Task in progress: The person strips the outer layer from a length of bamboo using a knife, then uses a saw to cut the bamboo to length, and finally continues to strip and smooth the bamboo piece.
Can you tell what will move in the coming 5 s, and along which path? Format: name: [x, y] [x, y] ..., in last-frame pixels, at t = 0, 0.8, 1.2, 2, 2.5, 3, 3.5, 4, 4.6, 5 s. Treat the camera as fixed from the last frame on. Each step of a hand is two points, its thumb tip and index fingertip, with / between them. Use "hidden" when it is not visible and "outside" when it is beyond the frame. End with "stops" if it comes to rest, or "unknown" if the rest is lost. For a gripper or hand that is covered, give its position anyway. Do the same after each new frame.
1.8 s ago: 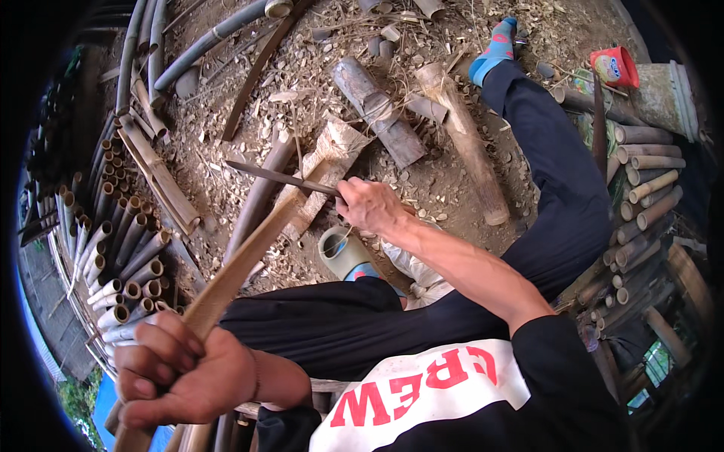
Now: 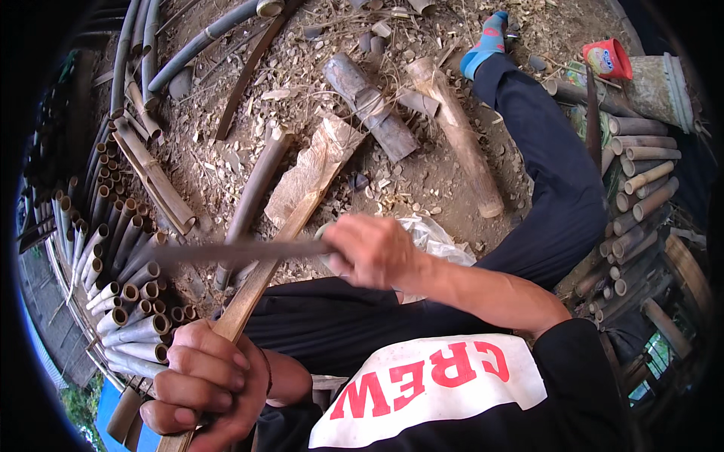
long knife: [255, 251] [362, 166] [353, 157] [325, 146] [355, 134] [384, 153] [378, 148] [349, 178] [220, 302] [280, 212]
flat bamboo strip: [260, 277] [245, 251] [213, 218] [218, 212] [215, 202] [225, 175] stops
flat bamboo strip: [251, 62] [251, 62] [251, 62] [251, 62] [251, 62] [251, 62] [103, 150] outside [227, 331] [219, 287]
left hand: outside/[189, 421] [142, 417]/[141, 381] [145, 260]/[168, 255] [148, 265]/[175, 264] [158, 271]/[172, 259] [225, 145]/[216, 147] [74, 224]/[82, 181] [122, 446]/[94, 386] outside/[141, 424] outside/[134, 418]
right hand: [335, 239]/[340, 232] [381, 188]/[389, 187] [374, 193]/[379, 183] [345, 180]/[356, 177] [364, 169]/[375, 171] [394, 188]/[402, 188] [389, 181]/[400, 188] [387, 239]/[399, 222] [310, 306]/[319, 286] [327, 255]/[343, 244]

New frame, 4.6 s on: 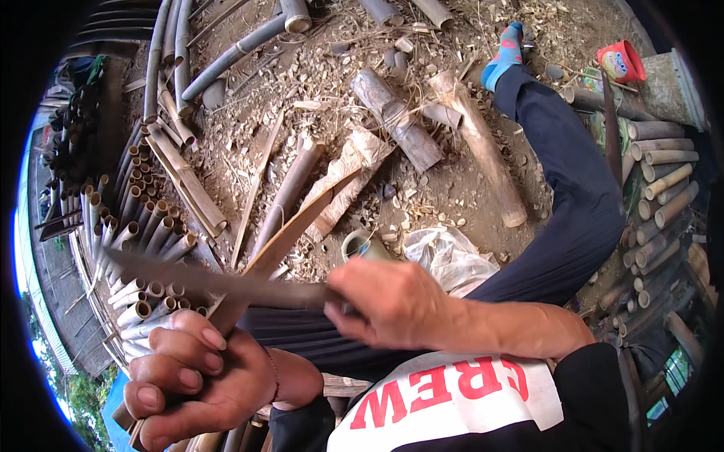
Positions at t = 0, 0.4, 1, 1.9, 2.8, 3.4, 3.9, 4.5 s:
long knife: [249, 289] [312, 212] [349, 187] [335, 206] [302, 248] [336, 197] [353, 204] [387, 171]
flat bamboo strip: [262, 266] [261, 203] [291, 180] [305, 166] [283, 258] [286, 219] [295, 195] [260, 191]
left hand: [152, 447]/[152, 385] [131, 429]/[145, 381] [127, 417]/[146, 383] [121, 397]/[138, 373] outside/[205, 400] outside/[183, 398] [167, 441]/[169, 389] [140, 419]/[139, 362]
right hand: [335, 298]/[345, 280] [354, 254]/[370, 245] [375, 221]/[390, 218] [361, 225]/[373, 219] [363, 288]/[372, 272] [373, 226]/[390, 223] [369, 229]/[382, 221] [404, 199]/[415, 200]

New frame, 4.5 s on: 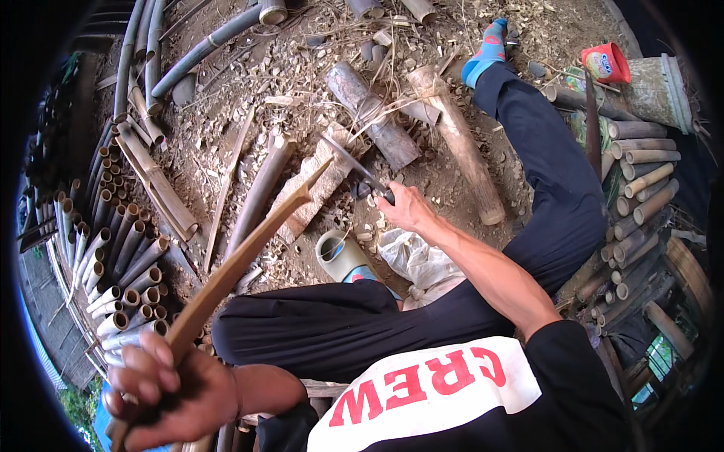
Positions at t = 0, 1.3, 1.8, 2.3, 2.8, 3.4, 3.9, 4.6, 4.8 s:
long knife: [362, 169] [268, 245] [235, 286] [280, 216] [252, 262] [303, 190] [302, 191] [253, 219] [230, 250]
flat bamboo strip: [232, 269] [229, 321] [233, 320] [237, 301] [247, 300] [254, 287] [261, 272] [231, 266] [243, 282]
left hand: outside/[126, 396] outside/[156, 427] outside/[192, 434] outside/[181, 427] outside/[189, 433] outside/[199, 431] outside/[186, 423] [101, 401]/[138, 388] outside/[167, 416]
right hand: [379, 198]/[390, 199] [341, 291]/[348, 260] [320, 318]/[330, 290] [333, 242]/[349, 232] [326, 284]/[338, 270] [336, 228]/[349, 217] [328, 217]/[350, 212] [314, 241]/[324, 228] [312, 273]/[319, 252]

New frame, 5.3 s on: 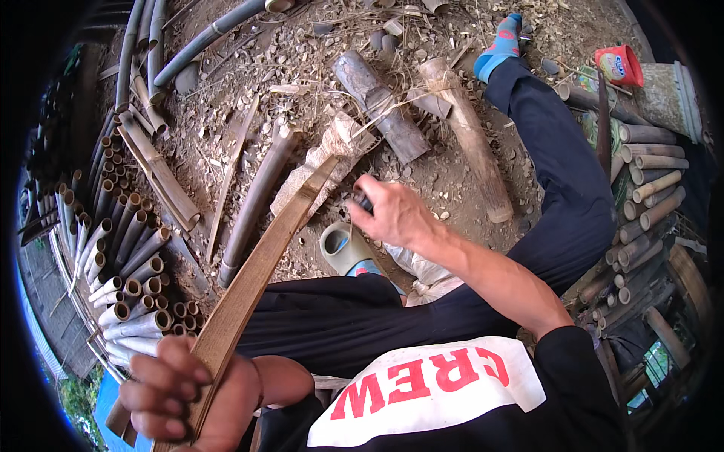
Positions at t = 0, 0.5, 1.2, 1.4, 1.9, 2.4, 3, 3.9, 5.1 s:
long knife: [345, 190] [343, 162] [351, 166] [365, 152] [433, 82] [378, 198] [391, 179] [413, 108] [361, 231]
flat bamboo strip: [255, 271] [264, 255] [219, 262] [175, 200] [340, 207] [372, 230] [357, 238] [379, 248] [379, 257]
left hand: outside/[187, 425] [172, 447]/[195, 410] [160, 307]/[147, 243] [298, 159]/[276, 141] [358, 238]/[360, 215] [381, 289]/[376, 272] [340, 286]/[362, 257] [354, 330]/[362, 287] [351, 283]/[380, 291]
right hand: [352, 206]/[368, 200] [374, 190]/[386, 189] [367, 192]/[375, 198] [376, 182]/[382, 191] [481, 168]/[487, 128] [412, 220]/[442, 194] [446, 225]/[470, 203] [441, 159]/[467, 167] [403, 254]/[438, 224]

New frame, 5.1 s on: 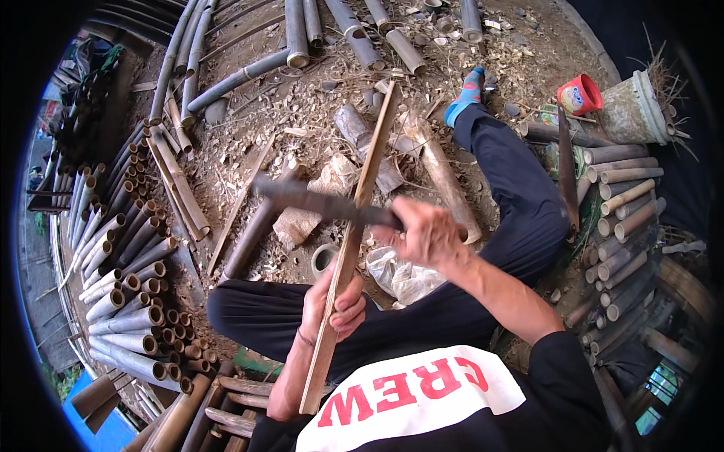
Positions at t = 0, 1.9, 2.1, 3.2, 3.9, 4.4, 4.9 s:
long knife: [339, 208] [357, 189] [366, 195] [372, 201] [367, 197] [373, 205] [353, 184]
flat bamboo strip: [353, 237] [318, 199] [283, 178] [282, 339] [261, 283] [223, 262] [211, 213]
left hand: [330, 260]/[351, 262] [298, 167]/[311, 168] [265, 162]/[270, 158] [113, 448]/[118, 428] [276, 265]/[227, 236] [257, 233]/[245, 219] [141, 225]/[163, 229]
right hand: [371, 235]/[401, 221] [365, 202]/[345, 213] [377, 212]/[393, 202] [372, 295]/[382, 285] [408, 223]/[406, 209] [409, 234]/[413, 217] [371, 219]/[377, 209]

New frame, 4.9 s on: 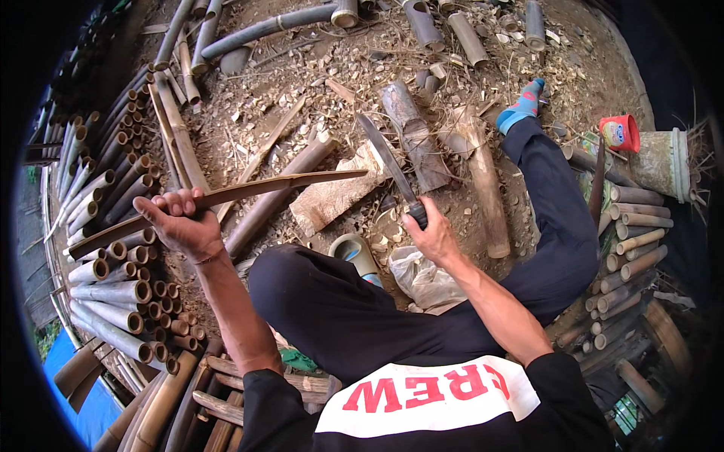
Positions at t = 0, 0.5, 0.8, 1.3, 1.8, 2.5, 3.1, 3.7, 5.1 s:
long knife: [398, 175] [371, 149] [374, 164] [382, 172] [385, 178] [585, 143] [561, 174] stops
flat bamboo strip: [226, 194] [253, 175] [255, 174] [245, 175] [282, 153] stops
brown bamboo tube: [275, 198] [275, 198] [275, 198] [275, 198] [275, 198] [326, 196] [246, 154] [353, 196] [359, 191]
hand saw: [596, 192] [596, 192] [596, 192] [596, 192] [596, 192] [596, 192] [596, 192] [596, 192] [591, 215]
left hand: [131, 203]/[160, 208] [159, 193]/[182, 206] [162, 193]/[182, 209] [194, 187]/[210, 182] [253, 180]/[260, 179] [314, 253]/[295, 226] [270, 169]/[255, 161] [343, 229]/[344, 207] [391, 191]/[381, 151]
right hand: [409, 217]/[416, 207] [382, 192]/[392, 184] [383, 190]/[395, 191] [386, 201]/[397, 202] [400, 207]/[407, 209] [581, 191]/[594, 173] [544, 230]/[558, 221] [454, 148]/[438, 120] [564, 267]/[586, 245]

